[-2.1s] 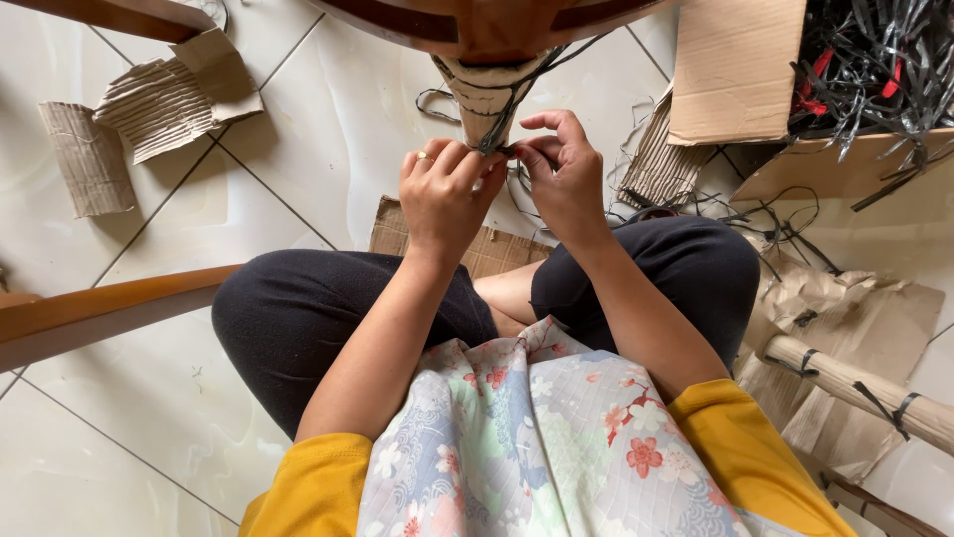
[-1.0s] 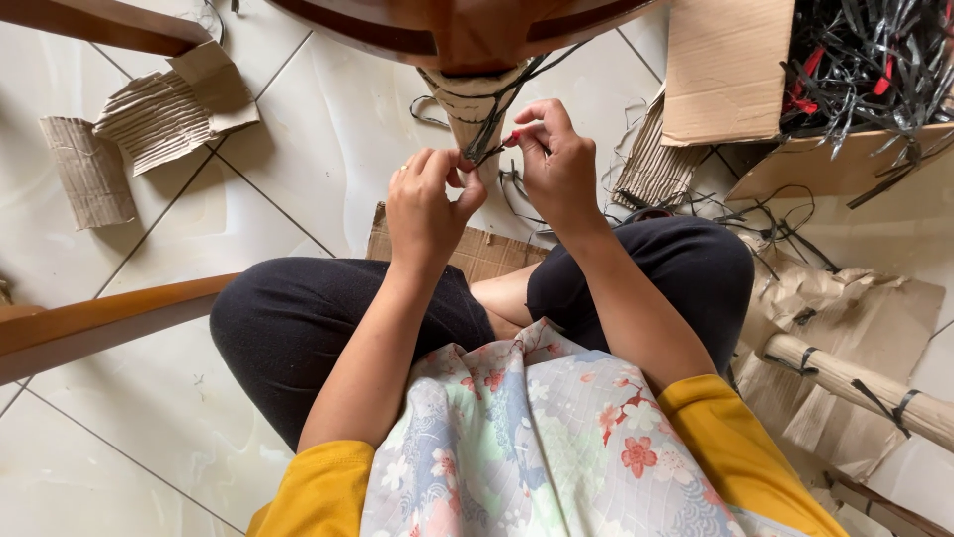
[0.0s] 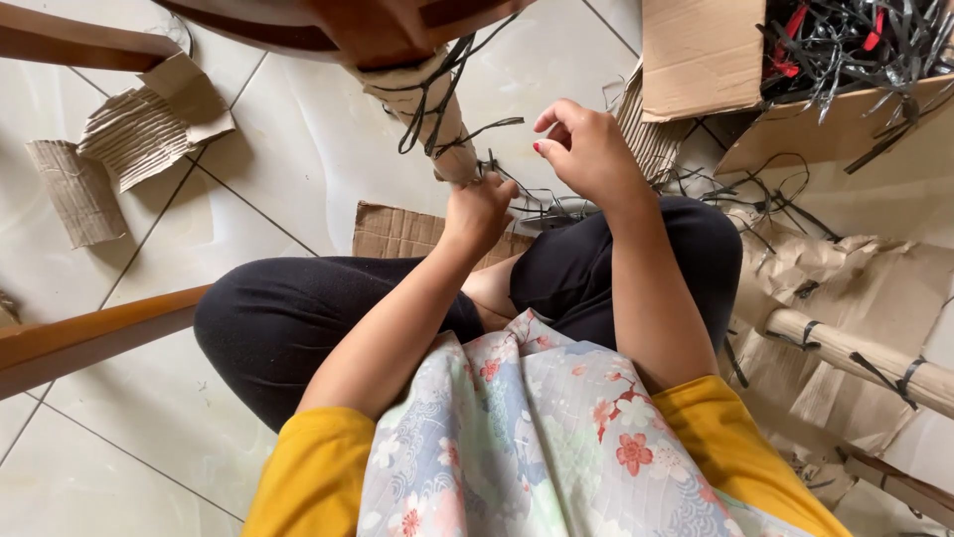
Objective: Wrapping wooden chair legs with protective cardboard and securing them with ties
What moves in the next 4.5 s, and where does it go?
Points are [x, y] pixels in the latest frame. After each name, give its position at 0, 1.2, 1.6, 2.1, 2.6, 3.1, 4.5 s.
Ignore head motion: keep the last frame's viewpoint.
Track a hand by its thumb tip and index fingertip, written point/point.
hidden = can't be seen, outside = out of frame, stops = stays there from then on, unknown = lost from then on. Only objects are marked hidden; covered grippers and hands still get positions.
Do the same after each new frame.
black plastic tie: hidden [487, 163] [487, 163] [479, 163] [531, 149] [440, 206] [516, 144]
left hand: [511, 217]/[510, 195] [470, 234]/[466, 230] [452, 221]/[443, 211] [453, 215]/[443, 206] [469, 218]/[462, 171] [457, 206]/[472, 209] [404, 128]/[413, 106]
right hand: [539, 146]/[538, 136] [619, 155]/[616, 139] [544, 194]/[535, 160] [478, 179]/[484, 159] [532, 190]/[541, 186] [457, 239]/[447, 195] [475, 111]/[463, 113]

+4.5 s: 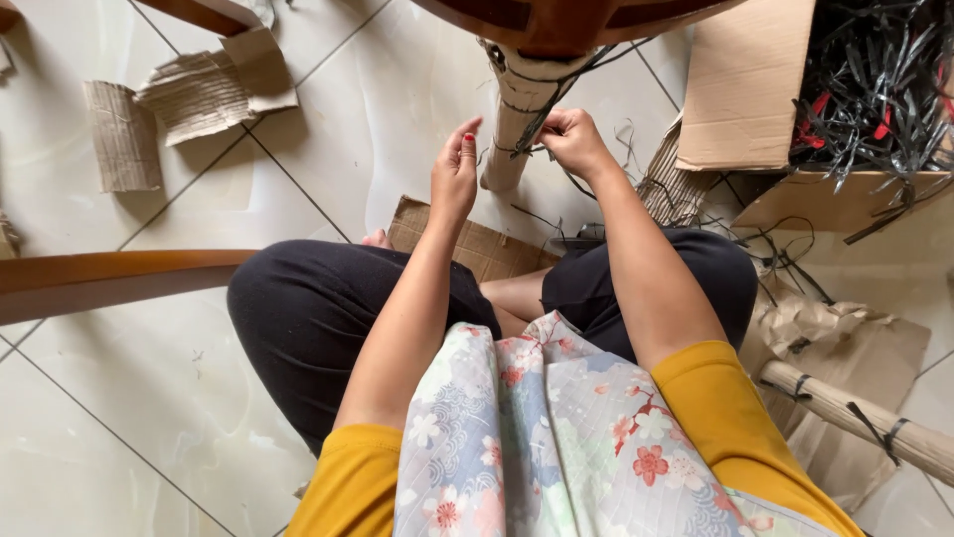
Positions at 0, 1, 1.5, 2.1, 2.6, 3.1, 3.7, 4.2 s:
black plastic tie: [566, 167] [514, 197] [506, 223] [500, 221] [510, 190] [513, 195] [508, 203] [507, 193]
left hand: [470, 134]/[481, 116] [503, 189]/[497, 180] [510, 189]/[505, 182] [518, 190]/[510, 183] [511, 187]/[504, 181] [516, 194]/[513, 191] [503, 195]/[508, 190] [503, 192]/[512, 198]
right hand: [532, 132]/[522, 131] [517, 200]/[518, 199] [501, 208]/[512, 208] [512, 218]/[500, 213] [511, 200]/[520, 189] [507, 184]/[518, 171] [500, 180]/[513, 186] [506, 176]/[518, 180]

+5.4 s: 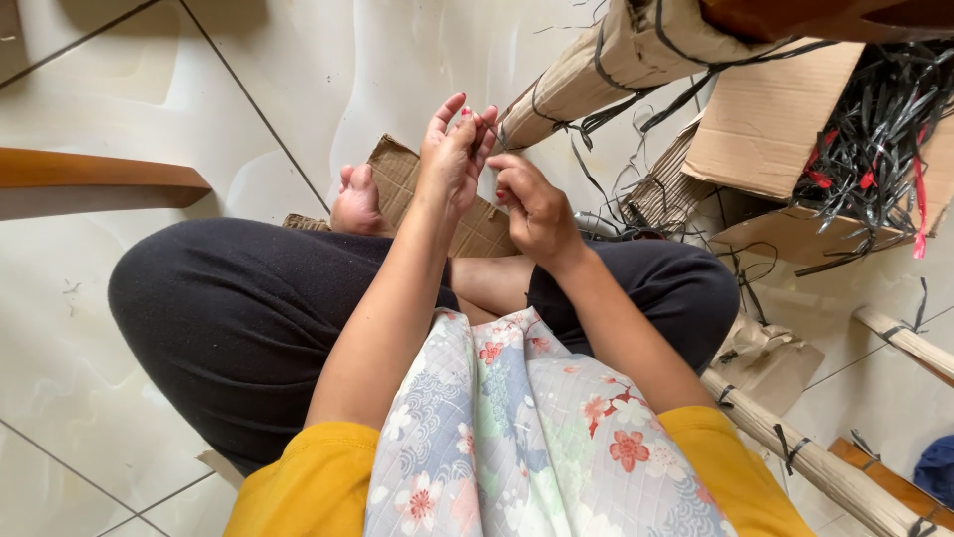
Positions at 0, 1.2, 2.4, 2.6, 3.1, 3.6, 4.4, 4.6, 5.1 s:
black plastic tie: [489, 146] [512, 143] [524, 149] [524, 149] [526, 149] [520, 160] [520, 151] stops
left hand: [471, 115]/[461, 99] [496, 136]/[499, 131] [531, 147]/[528, 145] [533, 151]/[529, 145] [533, 152]/[527, 146] [525, 155]/[523, 148] stops
right hand: [507, 189]/[497, 187] [531, 160]/[538, 175] [529, 189]/[532, 194] [520, 192]/[531, 195] [544, 156]/[547, 151] [524, 176]/[525, 171] [535, 156]/[533, 150] [531, 157]/[529, 149] [522, 152]/[536, 142]

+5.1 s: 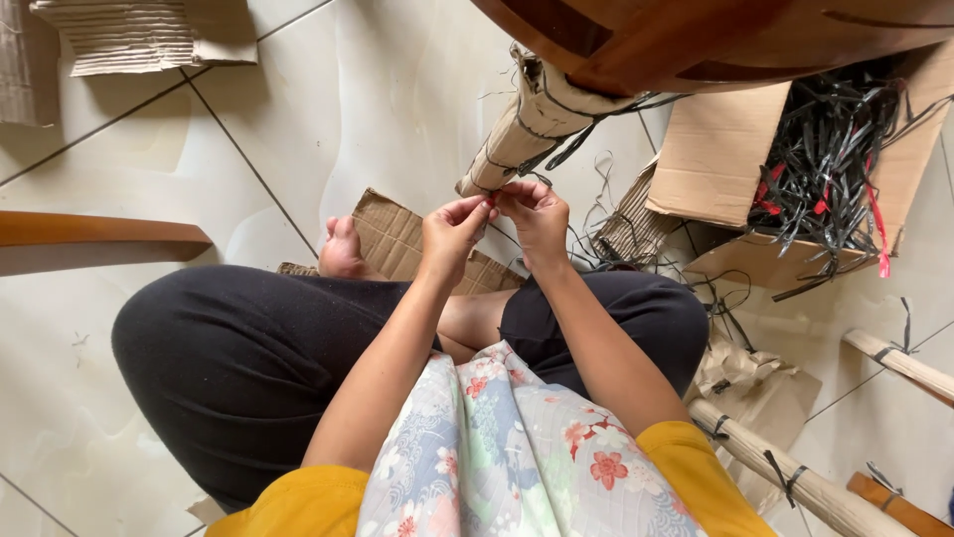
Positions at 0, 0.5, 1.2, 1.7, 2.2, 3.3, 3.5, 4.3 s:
round wooden chair: [656, 42] [656, 42] [656, 42] [656, 42] [656, 42] outside outside outside
left hand: [492, 201]/[488, 193] [485, 203]/[481, 192] [484, 192]/[483, 189] [476, 193]/[477, 191] [466, 187]/[469, 187] [640, 224]/[592, 119] [670, 155]/[640, 28] [669, 205]/[574, 72]
right hand: [490, 194]/[503, 186] [495, 196]/[500, 189] [506, 198]/[510, 205] [509, 210]/[511, 215] [528, 189]/[533, 205] outside outside outside

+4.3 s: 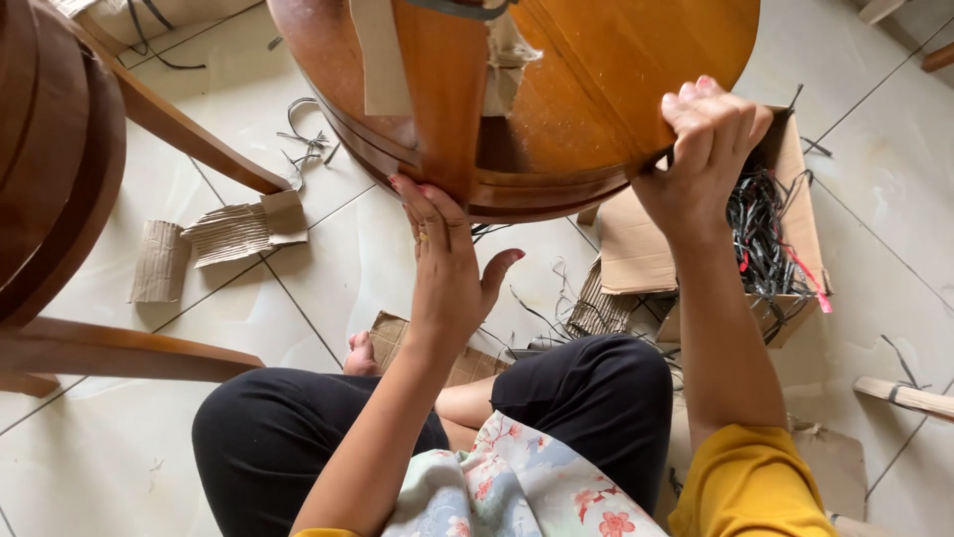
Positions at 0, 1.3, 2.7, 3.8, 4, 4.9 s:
round wooden chair: [507, 82] [479, 114] [492, 118] [500, 96] [493, 100] [462, 119]
left hand: [523, 245]/[437, 186] [563, 285]/[524, 236] [484, 264]/[454, 221] [424, 190]/[406, 160] [422, 190]/[399, 148] [489, 343]/[501, 304]
right hand: [678, 136]/[669, 107] [545, 233]/[568, 224] [508, 250]/[539, 243] [471, 232]/[504, 218] [482, 246]/[505, 222] [485, 263]/[499, 235]

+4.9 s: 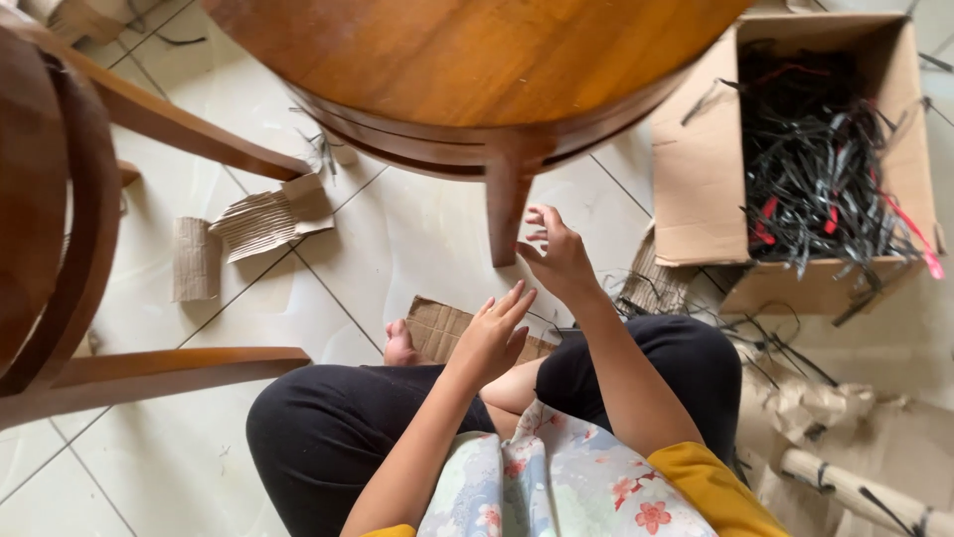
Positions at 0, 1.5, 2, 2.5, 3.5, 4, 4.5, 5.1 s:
corrugated cardboard strip: hidden [644, 274] [657, 261] [694, 182] [617, 211] [655, 215] [739, 204] [718, 210]
cardboard box of ties: [802, 161] [802, 161] [802, 161] [802, 161] [802, 161] [792, 211] [786, 256] [782, 243]
left hand: [524, 331]/[537, 290] [633, 276]/[617, 279] [631, 284]/[645, 274] [619, 325]/[644, 310] [571, 235]/[577, 238] [626, 246]/[619, 226] [754, 269]/[719, 205] [723, 285]/[707, 207]
right hand: [517, 245]/[531, 211] [711, 295]/[706, 295] [657, 256]/[671, 267] [669, 267]/[676, 281] [736, 273]/[740, 265] [746, 335]/[747, 317] [770, 404]/[758, 404] [794, 270]/[828, 241]

